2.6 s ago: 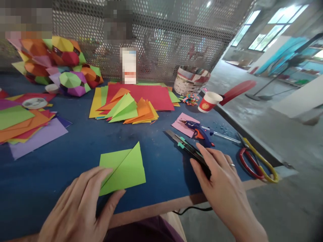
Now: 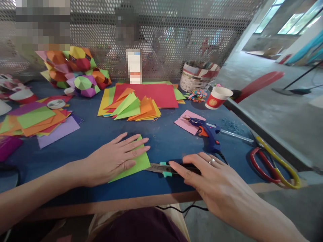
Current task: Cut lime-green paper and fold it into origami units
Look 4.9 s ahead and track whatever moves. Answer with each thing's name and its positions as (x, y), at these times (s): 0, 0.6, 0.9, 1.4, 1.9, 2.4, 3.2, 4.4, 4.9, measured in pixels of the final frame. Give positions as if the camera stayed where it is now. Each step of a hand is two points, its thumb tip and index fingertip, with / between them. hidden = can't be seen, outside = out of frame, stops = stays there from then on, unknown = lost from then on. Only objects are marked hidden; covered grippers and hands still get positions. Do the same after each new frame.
black and teal utility knife: (177, 169) (169, 175) (166, 176) (161, 177) (156, 178) (152, 180) (145, 180) (191, 146) (195, 150)
left hand: (135, 161)/(150, 149) (136, 161)/(150, 149) (137, 161)/(150, 149) (137, 162)/(150, 149) (137, 162)/(150, 149) (138, 162)/(150, 149) (137, 162)/(150, 149) (133, 148)/(138, 135) (131, 156)/(124, 145)
right hand: (202, 177)/(170, 164) (196, 182)/(167, 168) (194, 183)/(164, 169) (191, 188)/(161, 171) (188, 190)/(156, 171) (182, 189)/(152, 173) (172, 188)/(145, 174) (196, 157)/(191, 138) (149, 163)/(159, 166)

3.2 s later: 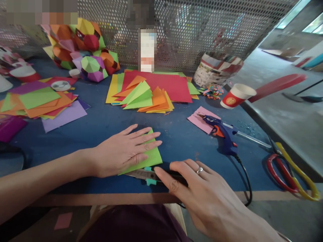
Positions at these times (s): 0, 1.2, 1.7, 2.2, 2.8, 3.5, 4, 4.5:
black and teal utility knife: (158, 177) (208, 146) (212, 150) stops
lime-green folded paper triangle: (151, 157) (144, 156) (143, 155) (143, 155) (142, 148) (148, 147) (148, 148) (147, 149)
lime-green rectangular paper piece: hidden (131, 141) (134, 140) (130, 146) (126, 139) (131, 135) (114, 134) (30, 93)
left hand: (148, 156)/(161, 144) (147, 142)/(150, 128) (142, 149)/(134, 137) (136, 150)/(127, 145) (120, 138)/(116, 136) (105, 113)/(103, 113) (111, 126)/(107, 129) (105, 101)/(104, 93)
right hand: (187, 188)/(158, 170) (212, 158)/(209, 138) (163, 160)/(172, 163) (140, 164)/(160, 146) (159, 154)/(158, 160) (165, 154)/(157, 153) unknown

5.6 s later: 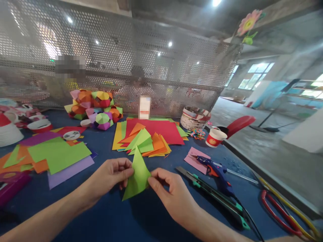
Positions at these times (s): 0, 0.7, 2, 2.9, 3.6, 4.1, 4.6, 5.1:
lime-green folded paper triangle: (137, 175) (135, 191) (129, 166) (135, 176) (137, 180) (138, 184) (139, 185) (142, 179)
left hand: (141, 171)/(131, 174) (143, 180)/(143, 178) (134, 162)/(133, 166) (141, 171)/(133, 181) (143, 178)/(134, 186) (142, 181)/(134, 188) (141, 181)/(131, 189) (142, 177)/(132, 187)
right hand: (148, 176)/(145, 186) (147, 178)/(157, 187) (134, 176)/(138, 178) (138, 171)/(140, 161) (139, 170)/(139, 174) (138, 171)/(138, 173) (139, 171)/(138, 175) (145, 164)/(145, 170)

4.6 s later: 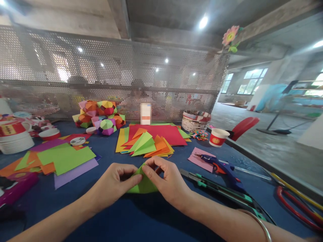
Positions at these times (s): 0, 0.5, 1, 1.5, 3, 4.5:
lime-green folded paper triangle: (143, 183) (146, 175) (149, 165) (148, 164) (130, 164) (136, 204)
left hand: (145, 177)/(135, 188) (146, 173)/(136, 185) (143, 168)/(139, 181) (144, 171)/(127, 193) (131, 153)/(125, 162) (133, 183)/(126, 195)
right hand: (142, 167)/(143, 173) (148, 160)/(149, 168) (155, 151)/(156, 157) (154, 151)/(156, 157) (146, 156)/(148, 164) (140, 181)/(145, 184)

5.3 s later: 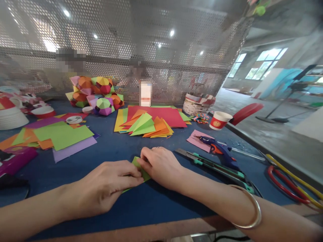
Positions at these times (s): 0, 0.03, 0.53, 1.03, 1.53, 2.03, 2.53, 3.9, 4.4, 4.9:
lime-green folded paper triangle: (140, 171) (141, 170) (145, 166) (143, 166) (144, 168) (144, 169) (141, 169) (145, 169) (141, 172) (139, 172)
left hand: (129, 180)/(148, 186) (127, 181)/(149, 188) (126, 188)/(145, 190) (123, 186)/(150, 186) (124, 192)/(148, 187) (124, 187)/(145, 188) (125, 186)/(150, 189) (124, 182)/(152, 193) (111, 190)/(126, 192) (98, 191)/(121, 200)
right hand: (138, 159)/(143, 160) (138, 159)/(143, 160) (145, 168)/(139, 163) (145, 178)/(139, 158) (145, 180)/(141, 154) (161, 173)/(147, 151) (145, 172)/(142, 147) (146, 182)/(140, 152) (161, 174)/(143, 148) (156, 171)/(142, 150)

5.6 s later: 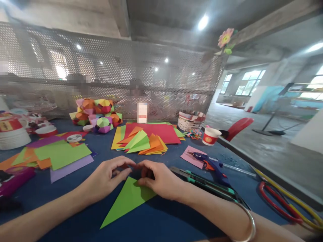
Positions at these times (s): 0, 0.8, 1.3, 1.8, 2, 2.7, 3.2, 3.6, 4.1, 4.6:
lime-green folded paper triangle: (128, 200) (129, 205) (132, 193) (131, 187) (128, 179) (128, 178) (126, 179) (126, 180) (123, 179) (124, 175)
left hand: (133, 169)/(138, 169) (131, 181)/(135, 176) (132, 166)/(134, 165) (132, 176)/(134, 166) (129, 170)/(129, 160) (127, 172)/(132, 153) (129, 177)/(139, 166) (129, 172)/(135, 158) (129, 170)/(134, 159) (130, 173)/(138, 161)
right hand: (135, 186)/(134, 174) (133, 195)/(134, 177) (137, 179)/(140, 179) (142, 172)/(138, 175) (150, 177)/(138, 175) (143, 174)/(136, 183) (145, 178)/(135, 186) (143, 180)/(134, 188) (140, 185)/(126, 188) (132, 181)/(135, 181)

